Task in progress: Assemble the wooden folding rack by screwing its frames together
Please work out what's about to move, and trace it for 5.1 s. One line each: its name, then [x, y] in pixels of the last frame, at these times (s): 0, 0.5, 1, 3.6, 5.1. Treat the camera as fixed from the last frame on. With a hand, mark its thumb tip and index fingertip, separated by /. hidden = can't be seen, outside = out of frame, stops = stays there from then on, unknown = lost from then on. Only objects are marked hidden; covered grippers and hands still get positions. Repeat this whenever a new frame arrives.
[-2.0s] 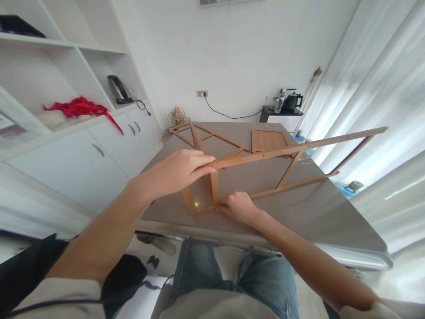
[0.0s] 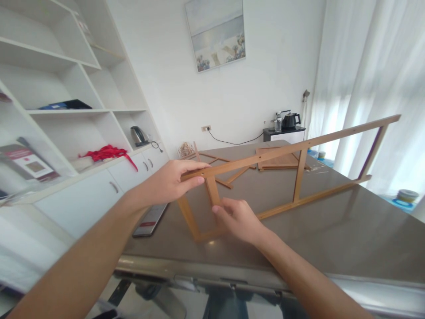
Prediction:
long wooden ladder frame: [299, 175] [299, 176] [297, 176] [299, 156] [303, 156]
short wooden crossbar: [214, 198] [215, 205] [213, 204] [213, 209] [213, 209]
left hand: [207, 180]/[214, 167] [207, 179]/[214, 169] [204, 180]/[209, 177] [204, 187]/[213, 176] [202, 189]/[209, 174]
right hand: [214, 206]/[224, 217] [212, 188]/[222, 200] [210, 189]/[222, 200] [195, 179]/[199, 180] unknown

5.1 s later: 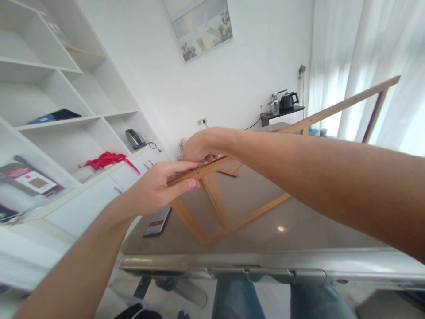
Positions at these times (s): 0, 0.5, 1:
long wooden ladder frame: [305, 131] [302, 158] [304, 157]

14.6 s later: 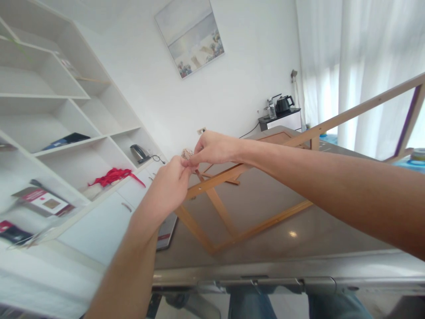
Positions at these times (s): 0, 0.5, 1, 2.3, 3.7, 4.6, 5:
long wooden ladder frame: [315, 144] [316, 146] [313, 161] [315, 166] [308, 167] stops
small metal screw: hidden hidden hidden [252, 230] [243, 224] [229, 216] [225, 205]
metal hex key: [191, 167] [197, 160] [274, 209] hidden hidden [266, 222] [257, 211]
left hand: [194, 164]/[191, 170] [198, 163]/[193, 169] [206, 173]/[200, 179] [207, 188]/[210, 167] [206, 191]/[209, 170] stops
right hand: [188, 166]/[202, 165] [196, 154]/[207, 152] [265, 196]/[293, 216] [235, 219]/[230, 225] [234, 231]/[240, 231] [229, 217]/[230, 219] [226, 210]/[222, 207]

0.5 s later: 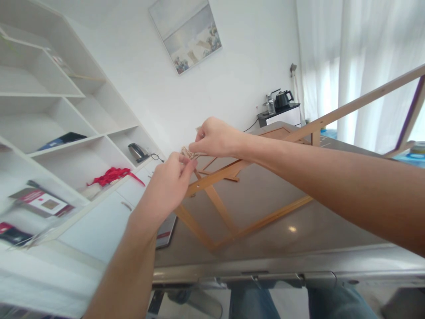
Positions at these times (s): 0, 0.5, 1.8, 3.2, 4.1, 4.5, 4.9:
long wooden ladder frame: [316, 139] [314, 155] [316, 160] [309, 161] stops
small metal screw: hidden hidden [252, 226] [243, 220] [228, 213] [223, 202] [209, 190]
metal hex key: [194, 157] [273, 205] hidden hidden [266, 218] [257, 207] [241, 198]
left hand: [195, 160]/[190, 166] [204, 170]/[198, 176] [205, 185]/[208, 163] [204, 188]/[207, 166] stops
right hand: [193, 150]/[204, 148] [264, 192]/[293, 212] [235, 216]/[230, 222] [234, 228]/[239, 227] [227, 214]/[229, 216] [225, 207]/[221, 204] [214, 192]/[210, 193]

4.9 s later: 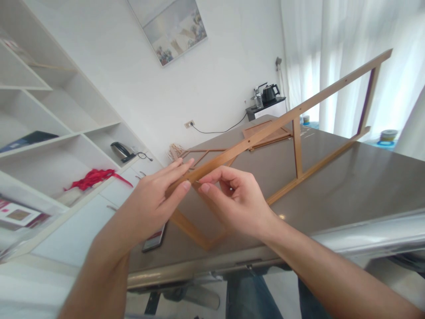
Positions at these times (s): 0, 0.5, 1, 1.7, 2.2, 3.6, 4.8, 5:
small metal screw: [198, 183] [190, 184] [186, 179] hidden hidden hidden [190, 180] [190, 180]
right hand: [203, 185]/[199, 186] [200, 184]/[189, 187] [195, 180]/[187, 182] [199, 178]/[192, 183] [201, 177]/[195, 182] [196, 179]/[195, 187] [211, 194]/[218, 194] [209, 201]/[213, 190]

